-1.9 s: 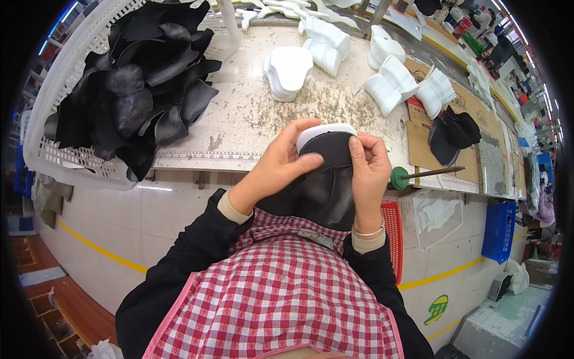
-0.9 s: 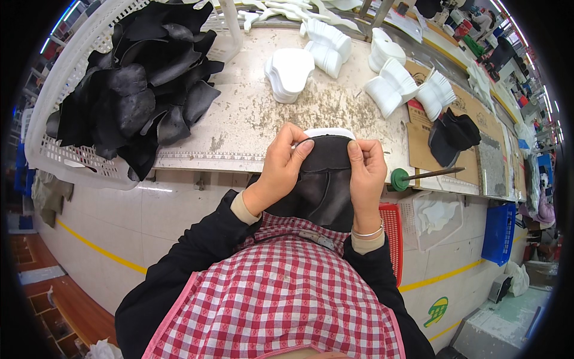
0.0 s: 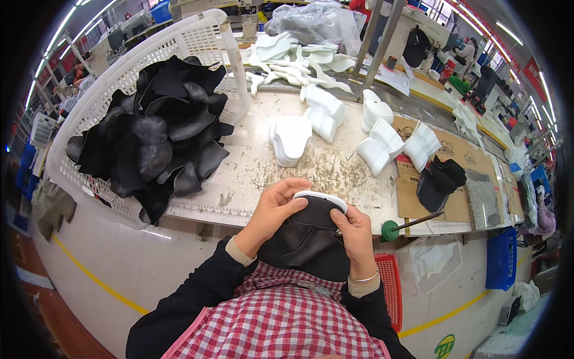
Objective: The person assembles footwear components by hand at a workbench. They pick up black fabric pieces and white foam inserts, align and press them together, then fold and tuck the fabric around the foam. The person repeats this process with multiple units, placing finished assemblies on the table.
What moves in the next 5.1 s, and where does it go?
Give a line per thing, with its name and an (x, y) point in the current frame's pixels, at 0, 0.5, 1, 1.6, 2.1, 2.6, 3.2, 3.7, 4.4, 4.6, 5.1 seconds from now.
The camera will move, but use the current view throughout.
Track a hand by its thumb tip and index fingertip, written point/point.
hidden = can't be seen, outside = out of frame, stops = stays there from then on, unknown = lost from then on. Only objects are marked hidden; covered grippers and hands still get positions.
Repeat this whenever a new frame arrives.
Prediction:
black fabric shoe tongue: (309, 232) (301, 236) (304, 226) (317, 214) (307, 177) (305, 187) (315, 243) (311, 240) (314, 247) (320, 247) (307, 242)
white foam insert: (323, 196) (318, 196) (326, 181) (349, 191) (323, 213) (321, 220) (323, 198) (329, 196) (326, 196) (330, 202) (319, 183)
left hand: (306, 203)/(310, 185) (301, 194)/(303, 193) (304, 198)/(302, 184) (308, 209)/(304, 194) (302, 207)/(303, 194) (308, 221)/(316, 207) (304, 202)/(316, 195) (304, 205)/(320, 196) (280, 208)/(301, 190) (307, 218)/(321, 202) (306, 203)/(310, 193)
right hand: (332, 211)/(327, 200) (326, 221)/(316, 212) (324, 218)/(324, 213) (345, 211)/(347, 197) (338, 218)/(335, 208) (327, 226)/(329, 209) (316, 219)/(311, 205) (315, 216)/(312, 205) (350, 214)/(332, 199) (347, 211)/(334, 202) (322, 219)/(321, 202)

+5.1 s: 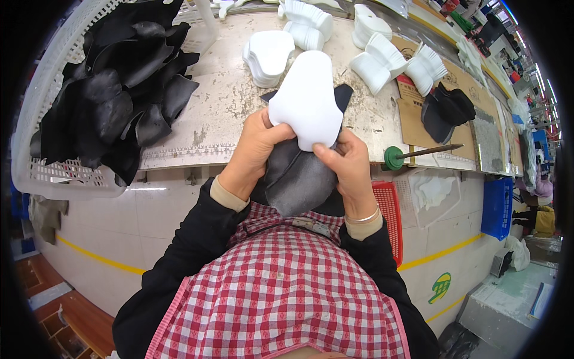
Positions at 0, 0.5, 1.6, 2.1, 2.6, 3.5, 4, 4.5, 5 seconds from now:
black fabric shoe tongue: (298, 175) (286, 123) (350, 90) (424, 96) (429, 157) (425, 159) (419, 154) (424, 158) (408, 160)
white foam insert: (307, 101) (253, 142) (354, 152) (416, 135) (419, 182) hidden hidden hidden hidden
left hand: (293, 126)/(297, 114) (270, 119)/(267, 111) (365, 112)/(367, 85) (404, 103)/(419, 90) (417, 150)/(439, 153) (450, 135)/(458, 133) (449, 129)/(446, 130) (417, 137)/(410, 144) (410, 141)/(401, 149)
right hand: (315, 146)/(312, 125) (289, 139)/(298, 126) (387, 109)/(394, 93) (443, 122)/(443, 111) (435, 173)/(439, 163) (435, 170)/(427, 162) (416, 167)/(406, 169) (435, 178)/(423, 183) (415, 173)/(405, 184)

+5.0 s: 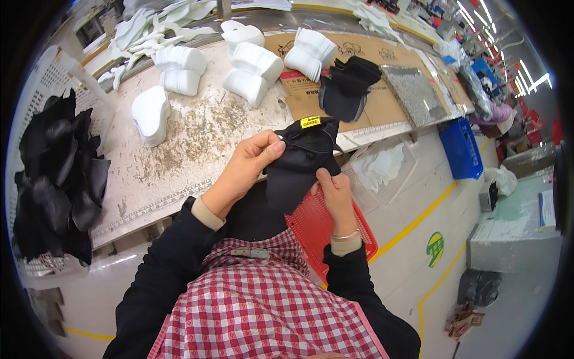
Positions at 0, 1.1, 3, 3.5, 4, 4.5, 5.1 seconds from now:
black fabric shoe tongue: (300, 160) (308, 149) (315, 156) (315, 156) (317, 154) (324, 162) (323, 159)
left hand: (285, 142)/(280, 155) (294, 140)/(287, 154) (294, 157)/(281, 160) (307, 160)/(292, 162) (305, 166)/(299, 160) (307, 168)/(300, 170) (308, 162)/(300, 160)
right hand: (320, 168)/(317, 182) (341, 137)/(344, 129) (357, 129)/(356, 132) (357, 138)/(352, 133) (348, 129)/(351, 122) (343, 131)/(349, 125) (342, 132)/(348, 121)

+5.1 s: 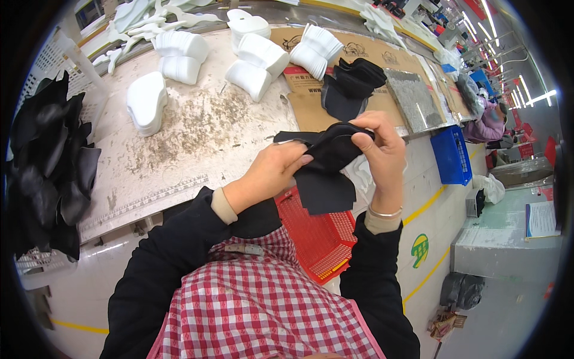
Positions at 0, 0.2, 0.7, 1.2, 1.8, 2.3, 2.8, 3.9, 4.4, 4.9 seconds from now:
left hand: (311, 163)/(302, 160) (310, 165)/(298, 165) (282, 149)/(278, 152) (327, 131)/(327, 121) (316, 131)/(307, 133) (315, 133)/(302, 134) (339, 136)/(347, 120) (345, 136)/(346, 128) (345, 116)/(345, 111) (346, 136)/(347, 129)
right hand: (349, 136)/(356, 125) (361, 135)/(357, 123) (352, 138)/(352, 130) (345, 146)/(347, 136) (343, 139)/(344, 139) (340, 140)/(341, 140) (359, 159)/(353, 154) (326, 175)/(332, 172) (329, 166)/(341, 170) (328, 174)/(336, 185)

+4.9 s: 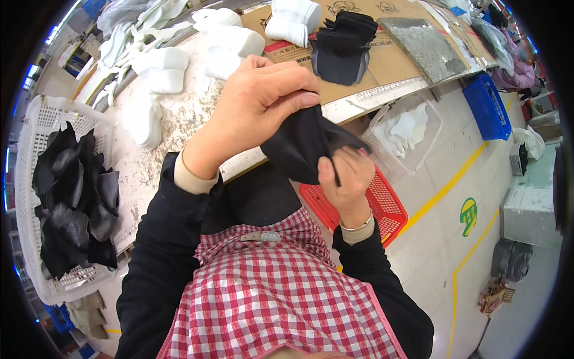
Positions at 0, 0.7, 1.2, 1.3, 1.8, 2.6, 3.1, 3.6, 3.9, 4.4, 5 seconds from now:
black fabric shoe tongue: (305, 139) (292, 132) (273, 82) (262, 82) (196, 156) (172, 156) (172, 163) (171, 172) (173, 170) (185, 165) (194, 181)
white foam insert: hidden hidden hidden hidden hidden hidden (191, 181) (190, 187) (192, 183) (211, 170) hidden
left hand: (313, 101)/(312, 92) (291, 104)/(291, 92) (223, 35)/(239, 23) (204, 30)/(222, 20) (178, 171)/(164, 160) (162, 171)/(162, 164) (171, 175)/(174, 164) (167, 184)/(174, 177) (175, 186)/(178, 181) (186, 197)/(191, 192) (175, 177)/(170, 178)
right hand: (318, 148)/(332, 160) (313, 137)/(321, 138) (388, 123)/(380, 128) (384, 96)/(386, 98) (208, 162)/(206, 155) (172, 186)/(161, 183) (187, 175)/(189, 160) (188, 173)/(185, 163) (189, 170)/(188, 163) (201, 158)/(201, 152) (193, 171)/(205, 169)

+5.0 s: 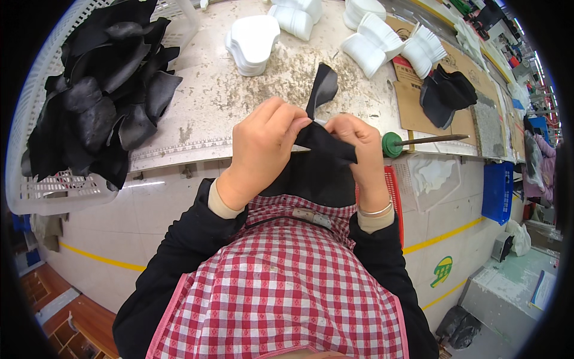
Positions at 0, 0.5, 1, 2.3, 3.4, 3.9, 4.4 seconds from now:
black fabric shoe tongue: (321, 136) (319, 129) (313, 138) (352, 128) (300, 167) (308, 145) (306, 156)
white foam insert: hidden hidden hidden (331, 159) (280, 173) (290, 174) (302, 175)
left hand: (304, 121)/(299, 119) (301, 121)/(301, 114) (299, 117)/(297, 113) (324, 138)/(309, 118) (276, 144)/(295, 134) (283, 156)/(293, 143) (274, 149)/(283, 137)
right hand: (324, 126)/(329, 130) (325, 137)/(322, 126) (329, 144)/(317, 123) (385, 120)/(387, 92) (326, 169)/(324, 147) (334, 169)/(342, 151) (337, 184)/(345, 169)

